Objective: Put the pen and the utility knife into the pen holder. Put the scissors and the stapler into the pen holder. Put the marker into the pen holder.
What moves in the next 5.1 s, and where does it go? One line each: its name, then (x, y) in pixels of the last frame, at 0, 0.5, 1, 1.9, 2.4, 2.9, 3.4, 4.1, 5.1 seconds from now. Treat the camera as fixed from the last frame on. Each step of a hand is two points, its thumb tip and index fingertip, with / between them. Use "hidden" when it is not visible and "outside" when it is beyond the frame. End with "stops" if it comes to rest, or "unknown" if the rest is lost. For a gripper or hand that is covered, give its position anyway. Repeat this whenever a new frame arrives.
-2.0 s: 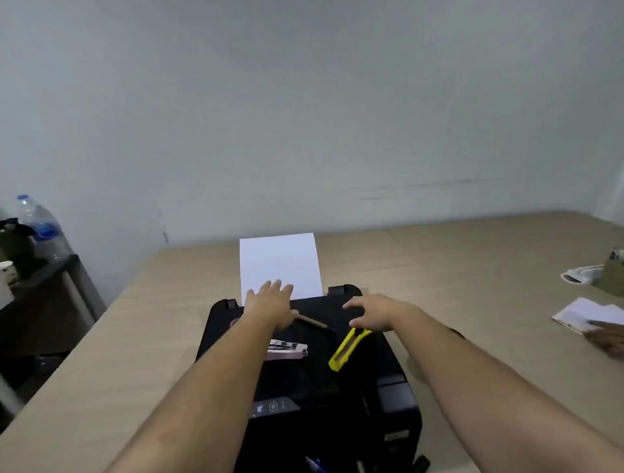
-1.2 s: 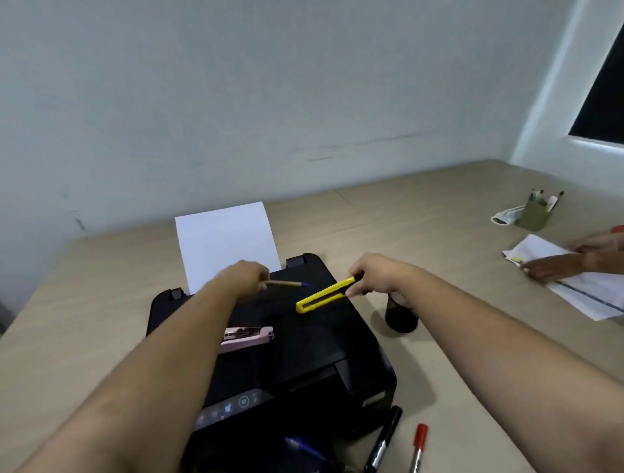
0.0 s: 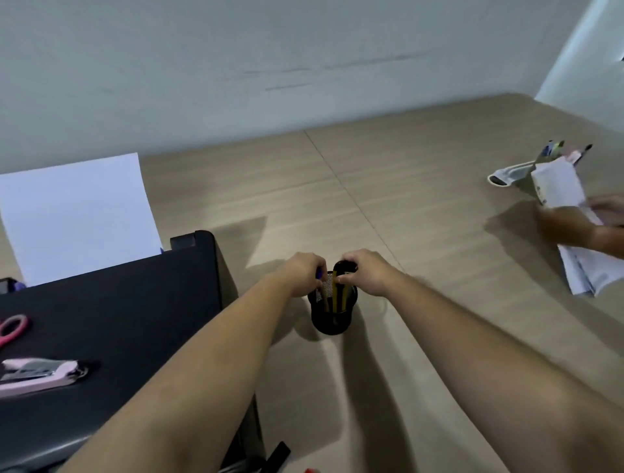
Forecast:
pink-handled scissors: (8, 334) (8, 334) outside (174, 210) (313, 260) (316, 273) (324, 272) stops
pale pink stapler: (39, 376) (39, 376) (27, 377) (266, 233) (351, 283) (333, 294) (336, 295) stops
black marker: (275, 459) (275, 459) (275, 459) (275, 459) (275, 459) (275, 459) (275, 459) (270, 467) (311, 270)
red-capped marker: outside outside outside outside outside outside outside outside (367, 285)
left hand: (319, 280)/(323, 275) (249, 246)/(255, 233) outside (172, 220)/(169, 227) (313, 263)/(315, 261) (313, 276)/(308, 270) (296, 285)/(300, 275) outside (316, 270)/(319, 275)
right hand: (336, 280)/(338, 274) (292, 223)/(292, 210) (24, 393)/(41, 354) (270, 228)/(286, 231) (359, 296)/(356, 285) (340, 293)/(338, 288) (344, 283)/(343, 278) outside (369, 267)/(367, 278)

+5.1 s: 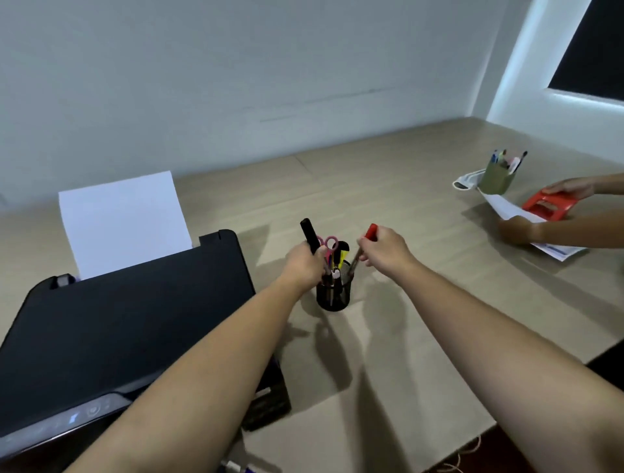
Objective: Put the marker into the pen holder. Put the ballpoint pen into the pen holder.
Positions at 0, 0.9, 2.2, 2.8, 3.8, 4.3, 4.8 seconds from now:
black marker: (316, 250) (325, 268) stops
red-capped marker: (361, 252) (348, 265) (328, 291) (328, 291) hidden hidden hidden
clear pen with blue grip: hidden hidden (206, 439) (268, 340) (346, 275) (343, 256) (341, 268)
clear and black ballpoint pen: hidden hidden outside (175, 420) (320, 276) (323, 259) (332, 264)
left hand: (321, 245)/(323, 251) (329, 272)/(315, 263) outside (179, 383)/(171, 400) (315, 272)/(315, 272) (329, 254)/(323, 259) (335, 269)/(328, 272)
right hand: (360, 240)/(360, 248) (342, 272)/(350, 256) outside/(225, 469) (260, 301)/(253, 323) (360, 269)/(354, 270) (342, 257)/(342, 255) (343, 267)/(351, 267)

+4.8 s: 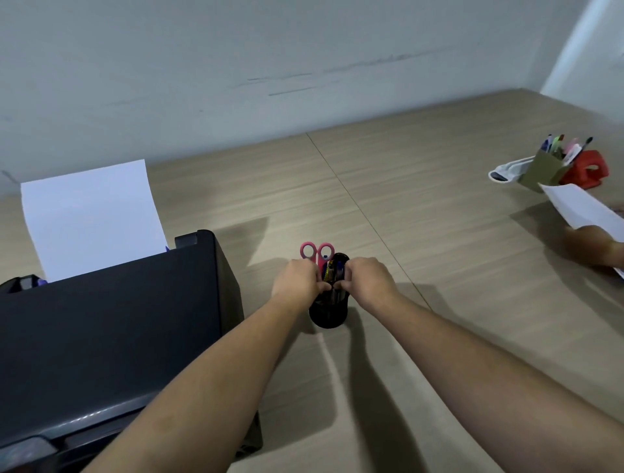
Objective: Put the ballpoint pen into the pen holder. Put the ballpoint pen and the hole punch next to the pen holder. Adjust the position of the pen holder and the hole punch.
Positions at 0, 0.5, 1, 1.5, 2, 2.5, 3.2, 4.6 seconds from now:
blue ballpoint pen: outside outside outside outside outside (195, 235) (343, 274) (321, 238)
red hole punch: outside outside outside outside outside outside (331, 338) (344, 355)
left hand: (327, 285)/(318, 288) (186, 248)/(181, 255) outside outside outside outside (327, 325)/(330, 319) (315, 280)/(302, 284)
right hand: (337, 282)/(347, 283) (235, 232)/(241, 237) outside outside outside (174, 225)/(169, 235) (340, 269)/(339, 271) (332, 280)/(348, 285)

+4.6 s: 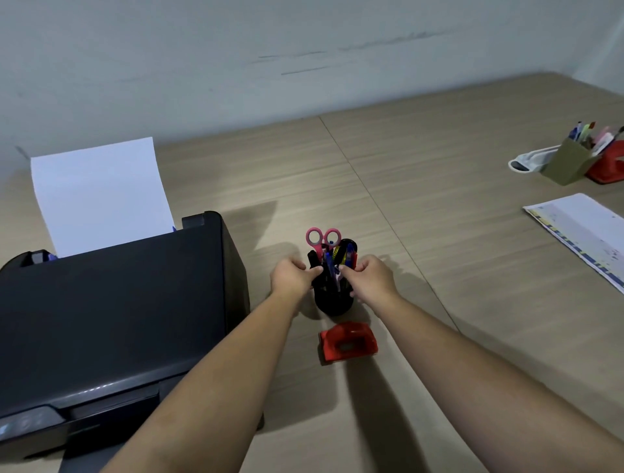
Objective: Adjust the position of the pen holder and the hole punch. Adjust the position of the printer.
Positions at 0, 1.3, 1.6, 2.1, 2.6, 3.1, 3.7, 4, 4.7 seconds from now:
red hole punch: (348, 342) (348, 342) (349, 340) (335, 303) (332, 293) (299, 314) stops
black mesh pen holder: (333, 293) (320, 246) stops
black Epson printer: (112, 332) (112, 332) (112, 332) (112, 332) (112, 332) (112, 332) (101, 353) (104, 341) (117, 306)
left hand: (322, 266)/(308, 269) (316, 262)/(316, 270) (330, 347)/(331, 344) (313, 307)/(313, 301) (310, 281)/(304, 275) (96, 268)/(98, 257) outside outside outside
right hand: (340, 266)/(355, 272) (364, 246)/(359, 253) (364, 331)/(364, 328) (350, 307)/(352, 301) (350, 267)/(350, 268) (221, 240)/(219, 239) (180, 344)/(226, 308) (187, 329)/(225, 297) (195, 290)/(230, 264)

